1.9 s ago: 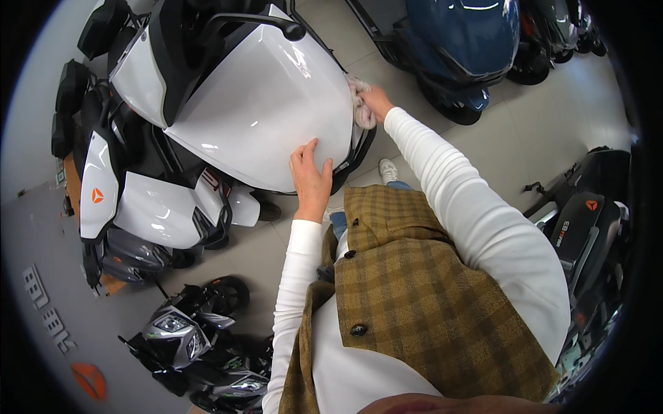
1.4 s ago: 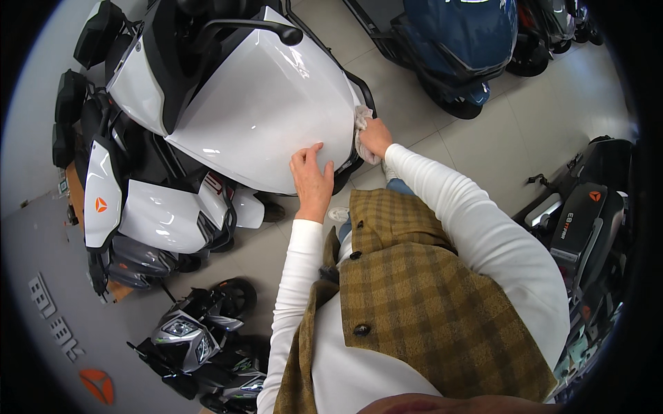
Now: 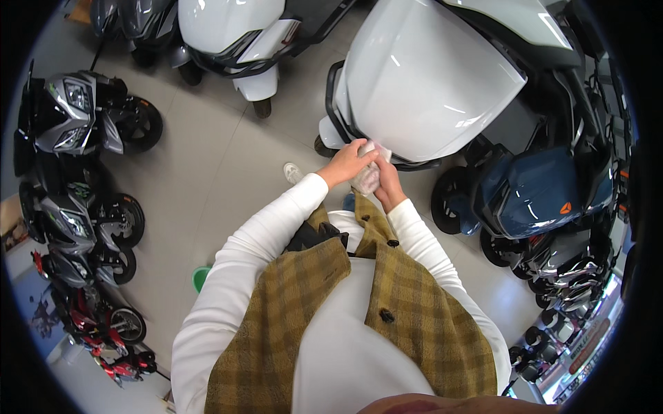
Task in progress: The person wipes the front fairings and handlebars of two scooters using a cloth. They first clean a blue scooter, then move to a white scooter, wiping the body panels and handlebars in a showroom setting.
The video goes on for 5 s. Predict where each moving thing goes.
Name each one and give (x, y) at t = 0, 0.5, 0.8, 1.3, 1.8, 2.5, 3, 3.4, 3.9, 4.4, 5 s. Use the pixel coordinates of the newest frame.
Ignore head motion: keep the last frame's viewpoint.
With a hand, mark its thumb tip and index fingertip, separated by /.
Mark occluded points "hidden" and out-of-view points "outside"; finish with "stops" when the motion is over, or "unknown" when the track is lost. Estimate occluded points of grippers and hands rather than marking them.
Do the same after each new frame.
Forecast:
beige and pink cleaning cloth: (370, 167) (322, 140) (324, 101) (339, 104) (327, 28) (357, 37) (342, 85) (364, 33) (372, 29) (336, 104) (427, 86)
left hand: (376, 155)/(366, 140) (329, 145)/(319, 129) (326, 105)/(318, 92) (342, 104)/(341, 92) (329, 25)/(320, 20) (357, 43)/(351, 31) (345, 86)/(336, 74) (369, 37)/(360, 21) (373, 32)/(365, 14) (338, 109)/(336, 86) (422, 94)/(426, 76)
right hand: (380, 155)/(371, 152) (326, 133)/(323, 131) (363, 133)/(361, 129) (380, 111)/(374, 107) (375, 112)/(369, 109) (359, 91)/(374, 68) (370, 94)/(381, 69) (385, 96)/(397, 72) (385, 94)/(399, 71) (386, 110)/(398, 91) (420, 103)/(456, 82)

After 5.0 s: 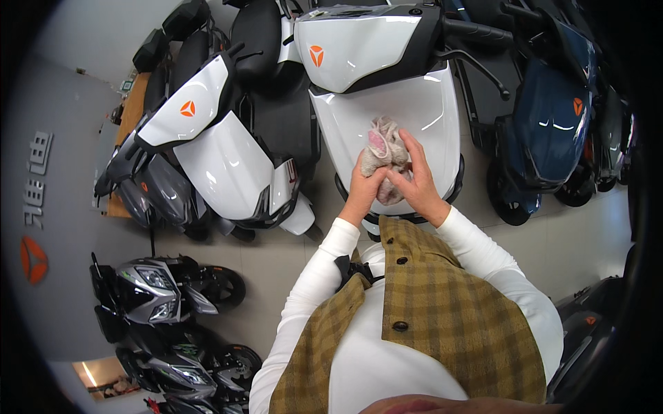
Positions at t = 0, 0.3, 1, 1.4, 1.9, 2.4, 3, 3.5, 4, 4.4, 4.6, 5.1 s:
beige and pink cleaning cloth: (384, 155) (388, 129) (339, 116) (418, 95) (437, 170) (382, 191) (373, 109) (396, 185) (383, 114) (392, 109) (411, 139) (431, 159)
left hand: (387, 164)/(381, 145) (385, 148)/(387, 140) (353, 156)/(344, 141) (390, 165)/(376, 137) (390, 194)/(385, 173) (376, 197)/(367, 188) (380, 142)/(370, 114) (398, 215)/(395, 207) (383, 150)/(372, 117) (380, 143)/(380, 113) (393, 168)/(402, 138) (413, 180)/(427, 154)
right hand: (387, 175)/(399, 134) (374, 168)/(384, 130) (348, 141)/(335, 119) (415, 99)/(425, 78) (426, 183)/(448, 163) (390, 204)/(378, 198) (371, 133)/(368, 117) (398, 206)/(393, 200) (385, 138)/(376, 122) (384, 132)/(384, 118) (399, 159)/(403, 142) (419, 169)/(430, 154)

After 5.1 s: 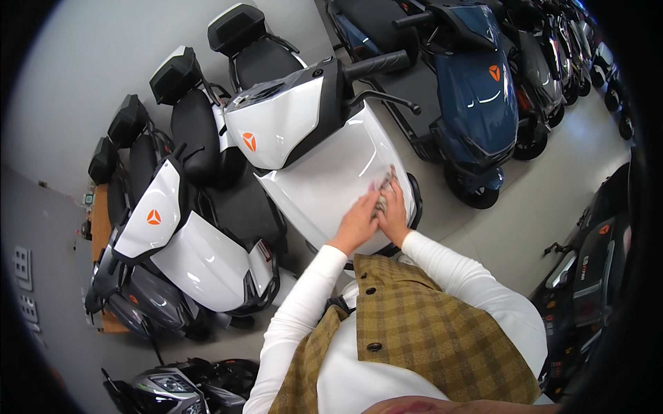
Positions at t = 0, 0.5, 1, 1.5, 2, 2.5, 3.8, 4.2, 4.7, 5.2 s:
beige and pink cleaning cloth: (382, 193) (314, 166) (324, 203) (328, 226) (306, 209) (319, 233) (236, 290) (222, 289) (215, 296) (211, 299)
left hand: (374, 218)/(376, 190) (316, 191)/(306, 167) (331, 239)/(319, 215) (341, 252)/(331, 237) (334, 237)/(319, 226) (333, 263)/(326, 250) (228, 296)/(227, 292) (215, 296)/(223, 287) (197, 300)/(207, 287) (194, 300)/(201, 287)
right hand: (376, 206)/(379, 189) (312, 177)/(304, 152) (331, 225)/(313, 211) (335, 239)/(322, 236) (315, 222)/(300, 221) (323, 242)/(312, 244) (236, 281)/(234, 290) (217, 275)/(216, 273) (215, 282)/(217, 283) (208, 284)/(211, 289)

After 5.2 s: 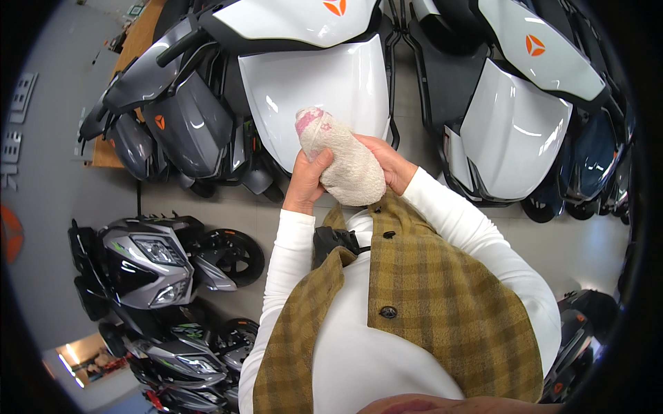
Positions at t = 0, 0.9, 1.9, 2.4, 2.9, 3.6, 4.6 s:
beige and pink cleaning cloth: (340, 157) (336, 160) (366, 60) (381, 149) (380, 52) (390, 89) (397, 117)
left hand: (326, 149)/(332, 133) (328, 134)/(323, 131) (362, 94)/(354, 62) (364, 89)/(365, 63) (365, 92)/(364, 65) (358, 94)/(357, 72) (362, 97)/(363, 79)
right hand: (347, 134)/(333, 143) (352, 176)/(332, 151) (360, 88)/(370, 61) (372, 155)/(385, 144) (381, 72)/(385, 52) (391, 107)/(395, 87) (403, 123)/(401, 110)

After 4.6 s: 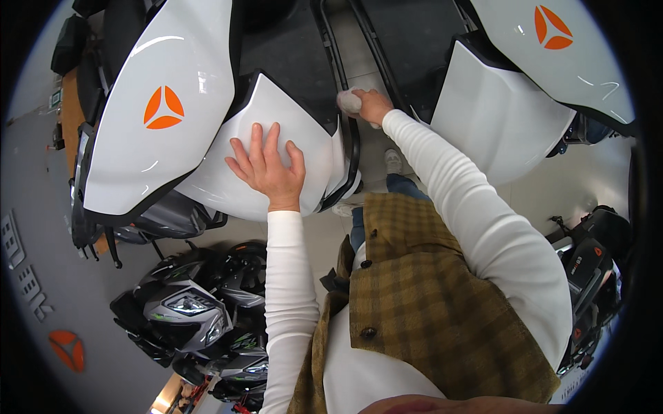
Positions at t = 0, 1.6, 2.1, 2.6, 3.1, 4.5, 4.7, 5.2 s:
beige and pink cleaning cloth: (350, 103) (340, 150) (326, 220) (279, 129) (291, 204) (95, 138) (124, 63) (151, 8)
left hand: (285, 142)/(276, 125) (307, 207)/(306, 189) (306, 215)/(304, 197) (309, 216)/(287, 194) (316, 226)/(304, 210) (131, 149)/(111, 148) (129, 152)/(101, 151) (129, 150)/(100, 149)
right hand: (359, 108)/(352, 92) (330, 172)/(344, 144) (325, 226)/(322, 209) (304, 164)/(280, 142) (309, 211)/(293, 210) (112, 118)/(92, 142) (140, 36)/(129, 41) outside

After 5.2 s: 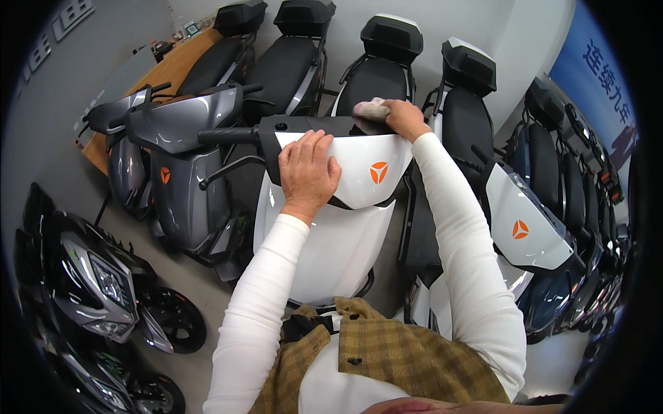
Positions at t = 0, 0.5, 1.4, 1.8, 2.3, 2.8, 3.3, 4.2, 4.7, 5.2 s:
beige and pink cleaning cloth: (373, 110) (347, 111) (375, 114) (352, 117) (322, 175) (286, 129) (270, 125) (248, 114) (263, 138) (335, 173)
left hand: (330, 159)/(328, 136) (334, 158)/(331, 136) (337, 155)/(333, 135) (335, 155)/(332, 133) (313, 210)/(301, 189) (260, 160)/(244, 139) (245, 163)/(236, 163) (247, 161)/(240, 162) (238, 159)/(238, 163) (244, 159)/(234, 159)
right hand: (388, 114)/(381, 107) (367, 115)/(360, 109) (392, 116)/(388, 111) (374, 129)/(360, 111) (337, 201)/(314, 190) (299, 149)/(269, 130) (280, 137)/(257, 124) (254, 119)/(241, 110) (268, 157)/(250, 153) (354, 193)/(336, 179)

